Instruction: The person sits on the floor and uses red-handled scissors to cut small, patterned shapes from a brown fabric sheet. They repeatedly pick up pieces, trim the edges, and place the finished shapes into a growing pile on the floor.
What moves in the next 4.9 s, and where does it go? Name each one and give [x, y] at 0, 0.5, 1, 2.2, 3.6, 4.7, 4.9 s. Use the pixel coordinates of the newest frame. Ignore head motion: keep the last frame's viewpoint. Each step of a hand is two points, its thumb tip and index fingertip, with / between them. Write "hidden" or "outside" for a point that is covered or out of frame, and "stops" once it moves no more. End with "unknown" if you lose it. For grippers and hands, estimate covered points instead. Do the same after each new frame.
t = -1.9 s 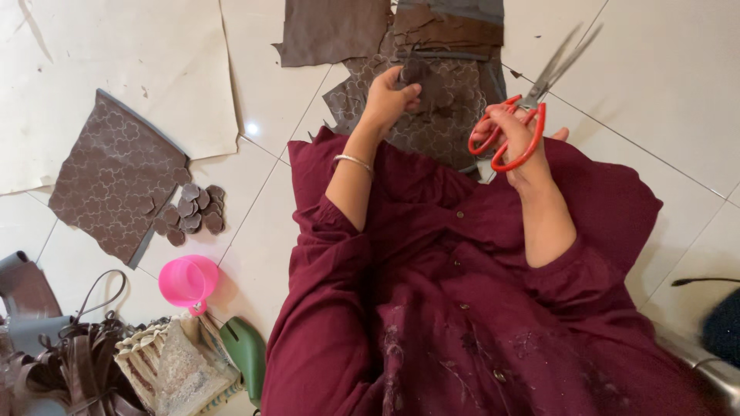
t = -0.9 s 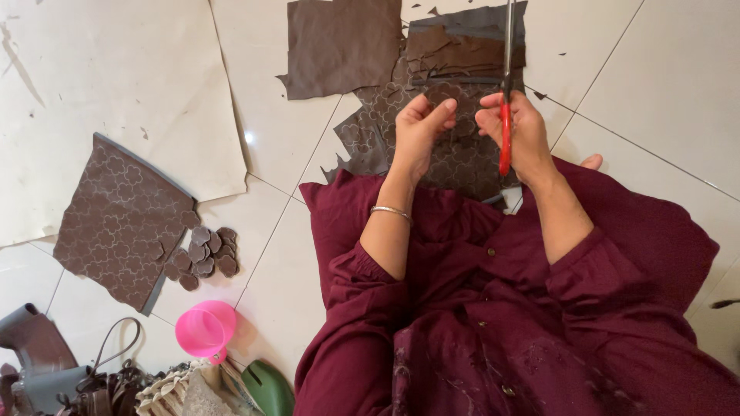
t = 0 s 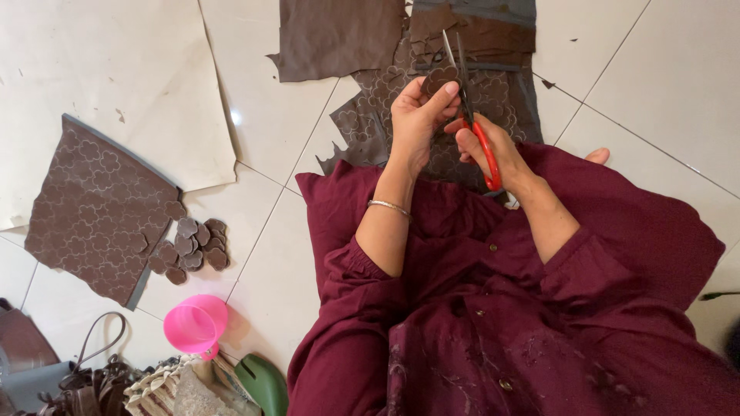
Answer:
left hand: [451, 85]/[446, 84] [452, 86]/[447, 85] [448, 85]/[446, 81] [451, 88]/[448, 83] [447, 93]/[443, 103] [444, 89]/[439, 97] [440, 86]/[437, 91]
right hand: [459, 131]/[450, 129] [469, 129]/[458, 142] [470, 131]/[468, 147] [470, 131]/[461, 154] [482, 137]/[467, 154] [482, 133]/[475, 156] [480, 133]/[476, 158]

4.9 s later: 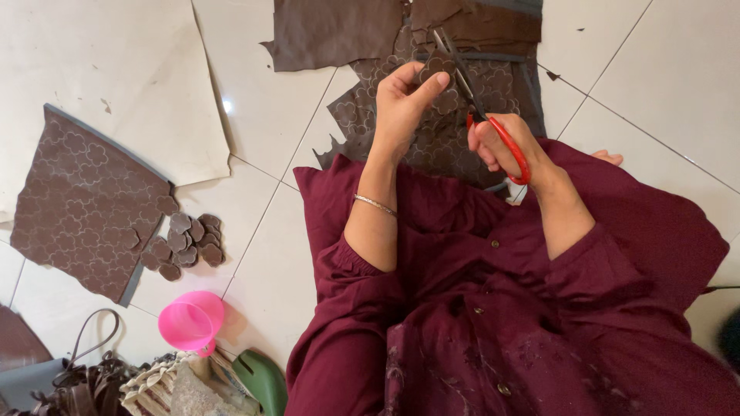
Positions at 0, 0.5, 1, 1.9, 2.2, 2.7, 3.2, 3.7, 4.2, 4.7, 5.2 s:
red-handled scissors: [474, 106] [476, 105] [477, 107] [476, 108] [474, 107] [473, 106] [476, 109] [476, 108] [480, 112] [491, 101] [479, 110]
small brown flower-shaped fabric piece: [436, 73] [436, 66] [447, 78] [444, 77] [444, 76] [448, 74] [439, 74] [435, 75] [436, 77] [434, 74] [452, 87]
left hand: [442, 75]/[439, 80] [439, 70]/[440, 68] [450, 84]/[449, 85] [452, 80]/[446, 85] [452, 79]/[446, 83] [454, 77]/[448, 85] [447, 78]/[443, 78] [444, 75]/[442, 78] [444, 76]/[444, 79] [442, 77]/[441, 77] [457, 89]/[450, 101]
right hand: [484, 125]/[479, 150] [488, 120]/[477, 149] [485, 129]/[460, 132] [489, 129]/[476, 148] [486, 127]/[476, 148] [482, 128]/[468, 148] [489, 125]/[483, 150] [482, 125]/[481, 149] [489, 128]/[488, 151] [501, 109]/[477, 138] [481, 124]/[467, 138]

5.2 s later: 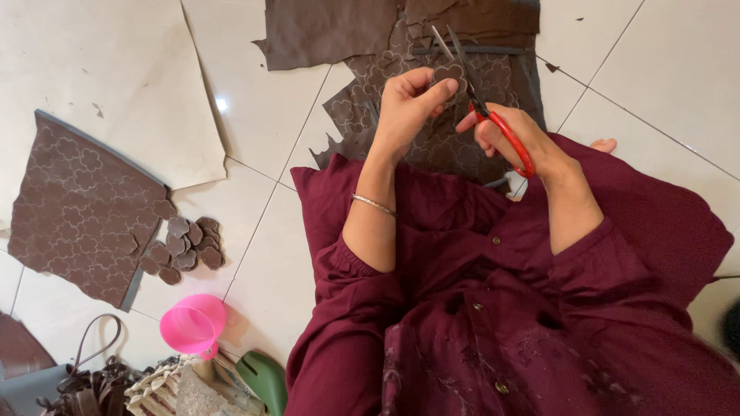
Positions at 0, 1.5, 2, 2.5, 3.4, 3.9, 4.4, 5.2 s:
left hand: [453, 82]/[447, 95] [451, 86]/[446, 97] [450, 87]/[449, 93] [452, 89]/[448, 96] [453, 94]/[452, 98] [451, 85]/[448, 88] [449, 83]/[446, 84] [446, 78]/[439, 79]
right hand: [479, 117]/[465, 132] [492, 119]/[468, 144] [495, 121]/[479, 146] [489, 117]/[468, 142] [494, 124]/[472, 145] [494, 122]/[478, 141] [490, 126]/[475, 140] [482, 121]/[472, 141]

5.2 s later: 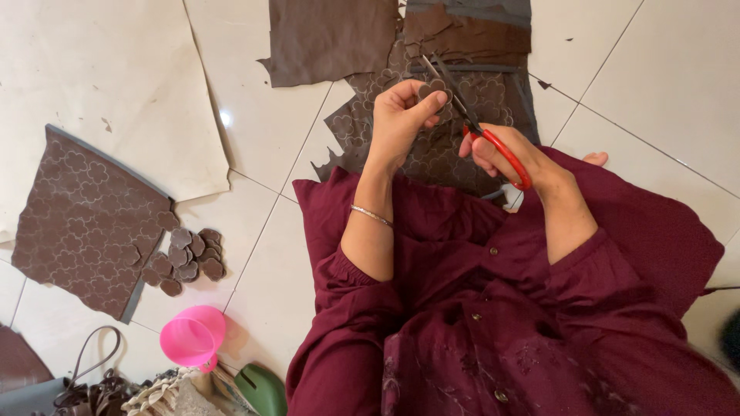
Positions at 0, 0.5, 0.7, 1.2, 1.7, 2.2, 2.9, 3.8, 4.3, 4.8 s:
red-handled scissors: [468, 119] [470, 120] [483, 102] [486, 101] [506, 92] [517, 87] [461, 118] stops
small brown flower-shaped fabric piece: [434, 95] [430, 94] [430, 93] [455, 112] [467, 119] [443, 96] [435, 89] stops
left hand: [442, 95]/[436, 96] [439, 95]/[435, 94] [440, 93]/[437, 90] [457, 107]/[449, 101] [460, 123]/[459, 118] [447, 106]/[446, 79] [440, 89]/[428, 81] stops
right hand: [477, 137]/[468, 155] [471, 137]/[480, 160] [474, 126]/[470, 132] [466, 130]/[469, 123] [480, 117]/[482, 116] [494, 103]/[490, 110] [454, 137]/[449, 145] [462, 134]/[447, 145] [464, 133]/[454, 152] [467, 131]/[463, 157]

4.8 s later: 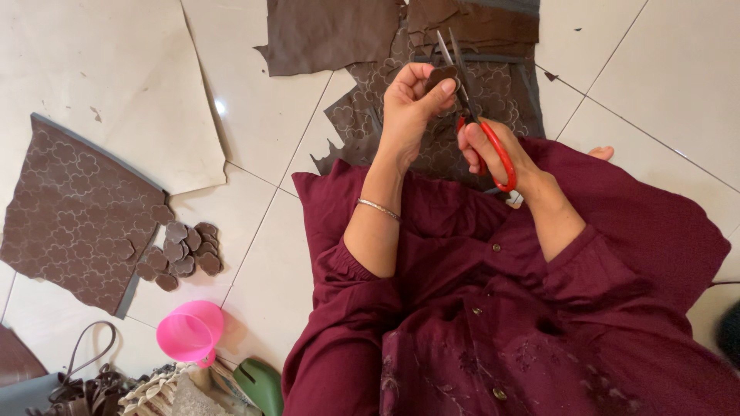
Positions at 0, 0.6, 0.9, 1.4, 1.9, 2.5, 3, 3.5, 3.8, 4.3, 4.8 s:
red-handled scissors: [467, 110] [472, 104] [473, 109] [473, 108] [480, 106] [600, 93] [592, 108] [580, 108] [577, 105] [547, 101] [519, 104]
small brown flower-shaped fabric piece: [442, 80] [440, 80] [440, 77] [440, 77] [434, 76] [158, 175] [147, 258] stops
small brown flower-shaped fabric piece: hidden hidden hidden hidden hidden [444, 104] [444, 104] [444, 104] [444, 104] [432, 92] [429, 92]
left hand: [448, 81]/[436, 75] [446, 80]/[437, 71] [446, 79]/[446, 75] [447, 81]/[446, 77] [435, 75]/[436, 68] [161, 180]/[150, 175] [285, 263]/[294, 245] unknown
right hand: [472, 124]/[466, 150] [477, 120]/[468, 146] [475, 123]/[464, 144] [477, 122]/[470, 148] [478, 118]/[478, 145] [583, 113]/[568, 131] [575, 122]/[571, 147] [559, 125]/[568, 150] [552, 124]/[575, 152] [528, 128]/[559, 138] [505, 128]/[531, 130]

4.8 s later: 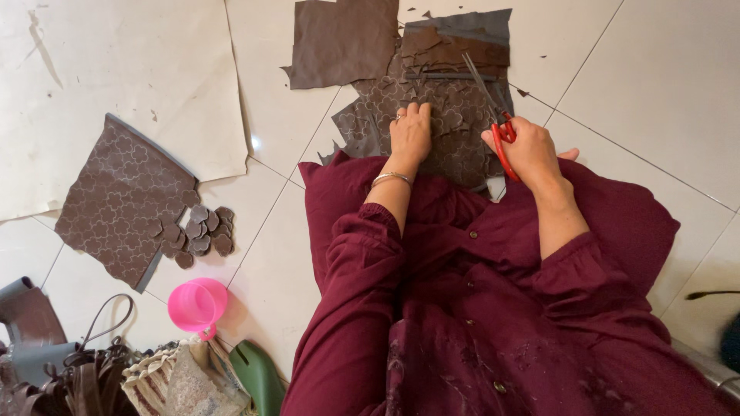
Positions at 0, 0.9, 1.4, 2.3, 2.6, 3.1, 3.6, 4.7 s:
red-handled scissors: [496, 116] [483, 111] [460, 131] [455, 133] [455, 132] [460, 136] [458, 137] [451, 133]
small brown flower-shaped fabric piece: [422, 109] [444, 137] [433, 119] stops
left hand: [426, 120]/[431, 102] [447, 141]/[444, 134] [436, 117]/[427, 121] [440, 116]/[439, 116] stops
right hand: [484, 136]/[508, 138] [464, 138]/[467, 140] [458, 147]/[448, 149] [457, 148]/[448, 159] [460, 146]/[455, 162] [467, 150]/[470, 169] [466, 149]/[462, 168] [462, 148]/[454, 171]

